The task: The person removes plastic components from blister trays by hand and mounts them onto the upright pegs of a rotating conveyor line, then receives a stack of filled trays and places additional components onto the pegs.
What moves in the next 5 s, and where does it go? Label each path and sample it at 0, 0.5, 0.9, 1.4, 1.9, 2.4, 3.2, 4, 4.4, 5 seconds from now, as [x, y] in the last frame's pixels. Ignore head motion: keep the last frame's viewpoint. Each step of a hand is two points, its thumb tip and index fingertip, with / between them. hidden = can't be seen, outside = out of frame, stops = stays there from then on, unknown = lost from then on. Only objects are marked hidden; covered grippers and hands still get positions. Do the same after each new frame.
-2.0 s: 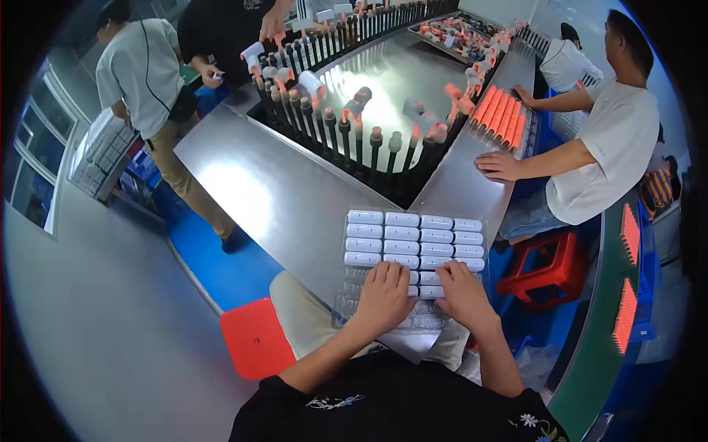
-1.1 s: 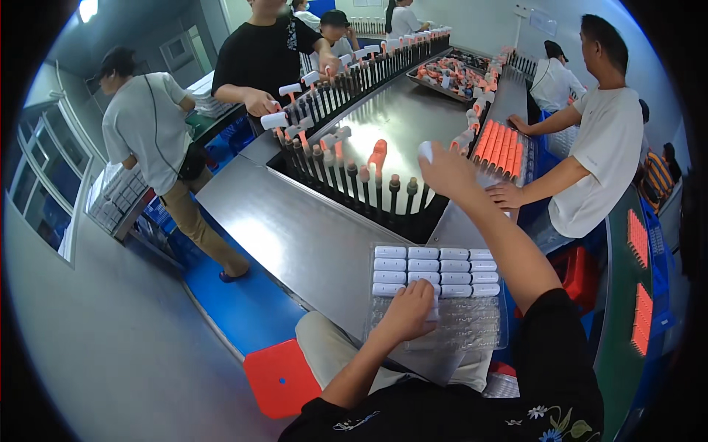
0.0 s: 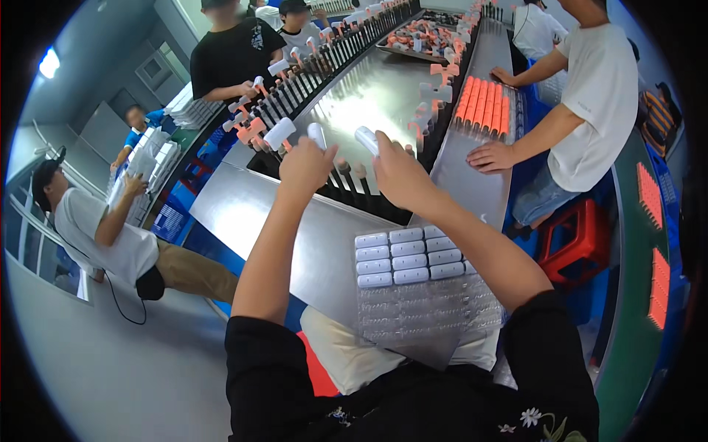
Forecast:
white plastic shells: [480, 262] [480, 262] [478, 252] [472, 263] [475, 160] [399, 113] [423, 118] hidden hidden hidden
white plastic shells: [374, 273] [374, 273] [374, 273] [379, 278] [373, 268] [347, 300] [373, 119] [334, 262] [332, 288] [396, 130]
left hand: [332, 150]/[312, 152] [369, 140]/[348, 149] [329, 131]/[321, 135] [377, 291]/[375, 266] [368, 282]/[369, 255] [352, 304]/[351, 277] [379, 132]/[358, 124] [349, 264]/[339, 247] [327, 281]/[336, 267] [394, 147]/[390, 129]
right hand: [379, 163]/[380, 146] [499, 257]/[497, 237] [491, 261]/[484, 236] [477, 264]/[475, 255] [473, 174]/[473, 134] [400, 119]/[411, 110] [433, 128]/[414, 110] [319, 146]/[324, 141] [304, 170]/[298, 143] [488, 302]/[487, 281]

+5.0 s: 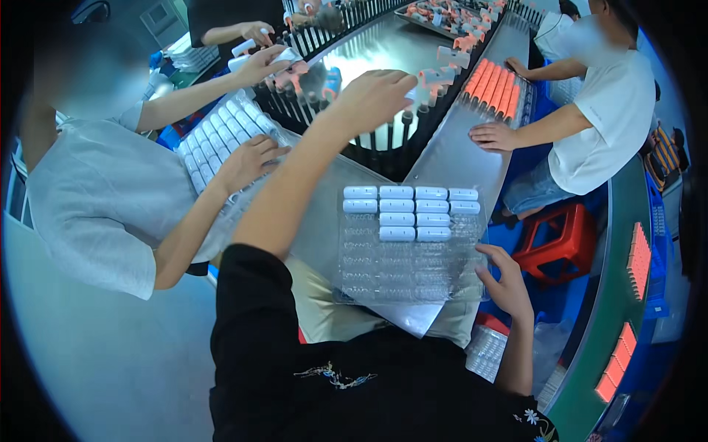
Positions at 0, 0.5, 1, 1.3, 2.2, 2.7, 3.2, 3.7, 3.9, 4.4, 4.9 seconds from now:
white plastic shells: [433, 227] [433, 227] [429, 229] [429, 229] [404, 80] [394, 104] [400, 83] [417, 74] [421, 77] hidden hidden
white plastic shells: [397, 227] [397, 227] [403, 225] [404, 228] [399, 222] [350, 247] [341, 276] [336, 282] [344, 281] [388, 145] [360, 87]
left hand: [410, 104]/[408, 86] [349, 88]/[332, 85] [398, 249]/[403, 229] [396, 237]/[400, 217] [405, 244]/[399, 210] [356, 266]/[365, 220] [346, 282]/[355, 251] [339, 286]/[346, 259] [346, 285]/[354, 258] [388, 164]/[392, 119] [366, 96]/[352, 82]
right hand: [479, 269]/[479, 249] [444, 247]/[444, 224] [437, 248]/[432, 228] [443, 240]/[440, 219] [413, 86]/[407, 66] [403, 118]/[402, 95] [401, 94]/[408, 74] [416, 82]/[424, 62] [422, 83]/[424, 68] [448, 202]/[448, 189] [517, 272]/[518, 263]

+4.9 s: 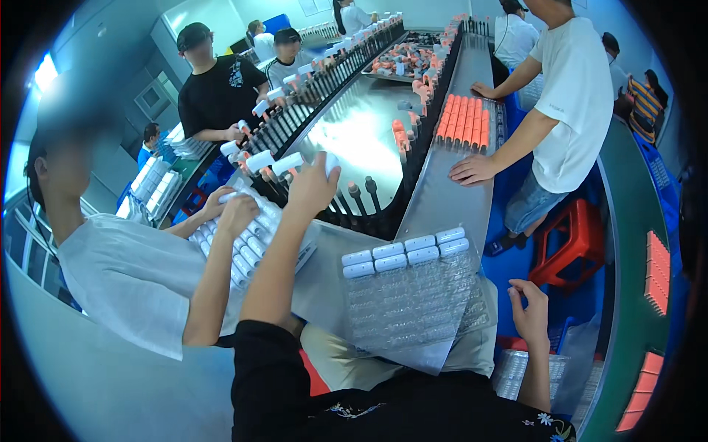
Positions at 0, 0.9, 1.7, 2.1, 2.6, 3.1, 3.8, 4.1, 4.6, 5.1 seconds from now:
white plastic shells: [331, 164] [384, 147] hidden hidden hidden hidden hidden hidden hidden hidden
white plastic shells: [452, 241] [447, 243] [388, 158] [333, 166] [355, 135] [323, 166] hidden hidden hidden hidden
white plastic shells: [357, 264] [357, 264] [357, 264] [362, 267] [361, 264] [311, 269] [355, 152] [359, 201] hidden hidden
white plastic shells: [421, 249] [421, 249] [421, 249] [421, 249] [421, 249] [421, 249] [413, 254] [415, 251] [414, 254] [414, 115]
left hand: [340, 170]/[325, 159] [383, 155]/[373, 147] [365, 279]/[365, 263] [363, 277]/[360, 257] [363, 276]/[360, 252] [314, 270]/[317, 235] [362, 157]/[348, 149] [364, 200]/[344, 202] [379, 150]/[366, 139] [328, 149]/[315, 150]
right hand: [514, 290]/[513, 282] [459, 250]/[449, 237] [401, 160]/[367, 146] [337, 176]/[330, 159] [353, 145]/[365, 137] [332, 189]/[340, 167] [424, 269]/[416, 251] [425, 268]/[416, 246] [425, 266]/[415, 245] [414, 130]/[404, 106]

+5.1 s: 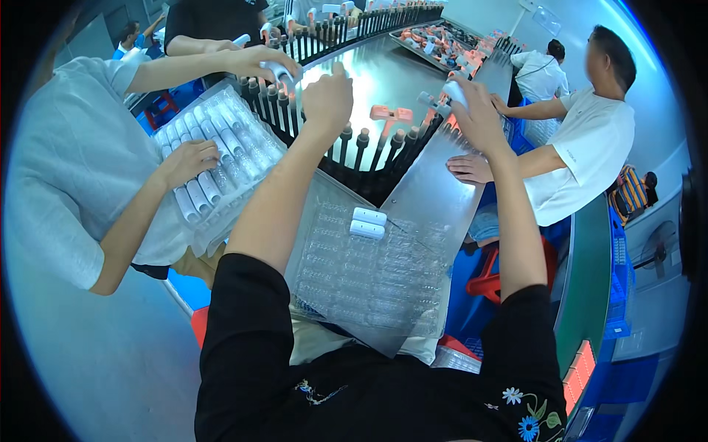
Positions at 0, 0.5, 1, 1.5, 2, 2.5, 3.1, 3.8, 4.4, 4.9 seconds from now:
clear plastic blister tray: [374, 263] [374, 263] [374, 263] [374, 263] [369, 272] [376, 279] [489, 318] [466, 383] [451, 390] [455, 384]
white plastic shells: [455, 94] [400, 150] [434, 92] hidden hidden hidden hidden hidden hidden hidden
white plastic shells: [368, 223] [368, 223] [377, 218] [373, 223] [401, 99] [375, 147] hidden hidden hidden hidden
left hand: [352, 86]/[337, 82] [358, 200]/[356, 195] [375, 237]/[377, 219] [362, 233]/[368, 210] [416, 103]/[391, 99] [386, 145]/[356, 144] [404, 114]/[400, 94] [348, 166]/[345, 169] [370, 222]/[372, 222] [379, 221]/[379, 220]
right hand: [452, 107]/[452, 82] [391, 150]/[402, 144] [431, 95]/[438, 90] [421, 223]/[432, 202] [440, 291]/[459, 272] [444, 296]/[453, 275] [519, 367]/[527, 355] [471, 431]/[479, 430] [447, 440]/[451, 441] [454, 425]/[453, 430]

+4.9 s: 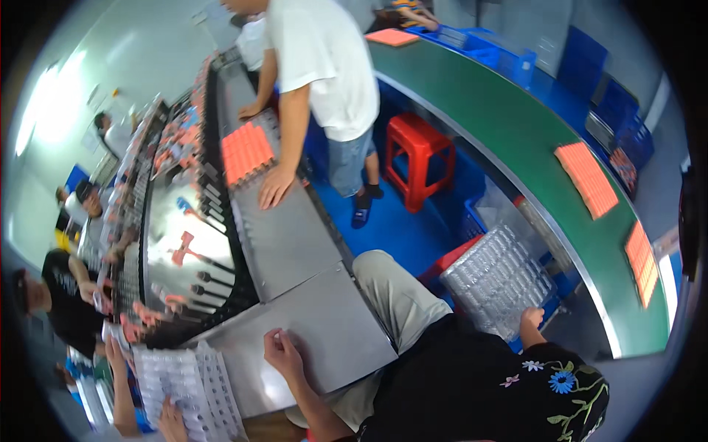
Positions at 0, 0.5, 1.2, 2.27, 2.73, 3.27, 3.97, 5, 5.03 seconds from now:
clear plastic blister tray: [498, 282] [493, 265] [429, 361] [429, 361] [429, 361] [429, 361] [429, 361] hidden hidden
left hand: [280, 334]/[281, 332] [291, 326]/[288, 324] outside/[227, 439] unknown
right hand: [531, 309]/[537, 311] [498, 254]/[503, 241] [360, 230]/[330, 211] unknown

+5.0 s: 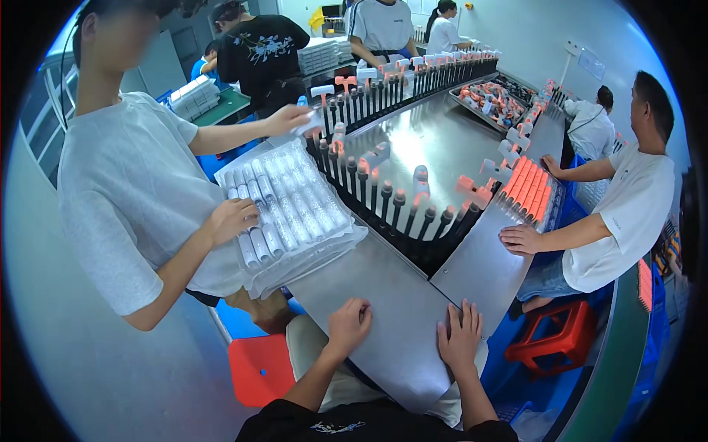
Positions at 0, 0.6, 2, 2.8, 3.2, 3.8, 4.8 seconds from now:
stack of filled blister trays: hidden hidden [249, 38] [349, 21] [350, 48] [329, 46] [432, 302]
left hand: [370, 309]/[368, 306] [369, 309]/[367, 306] [367, 307]/[366, 303] [258, 46]/[270, 85] [263, 67]/[294, 93] [205, 90]/[253, 85] [258, 272]/[288, 253]
right hand: [443, 326]/[454, 307] [443, 326]/[454, 308] [466, 309]/[470, 296] [490, 49]/[472, 57] [457, 51]/[428, 67] [427, 56]/[404, 68] [586, 331]/[569, 317]

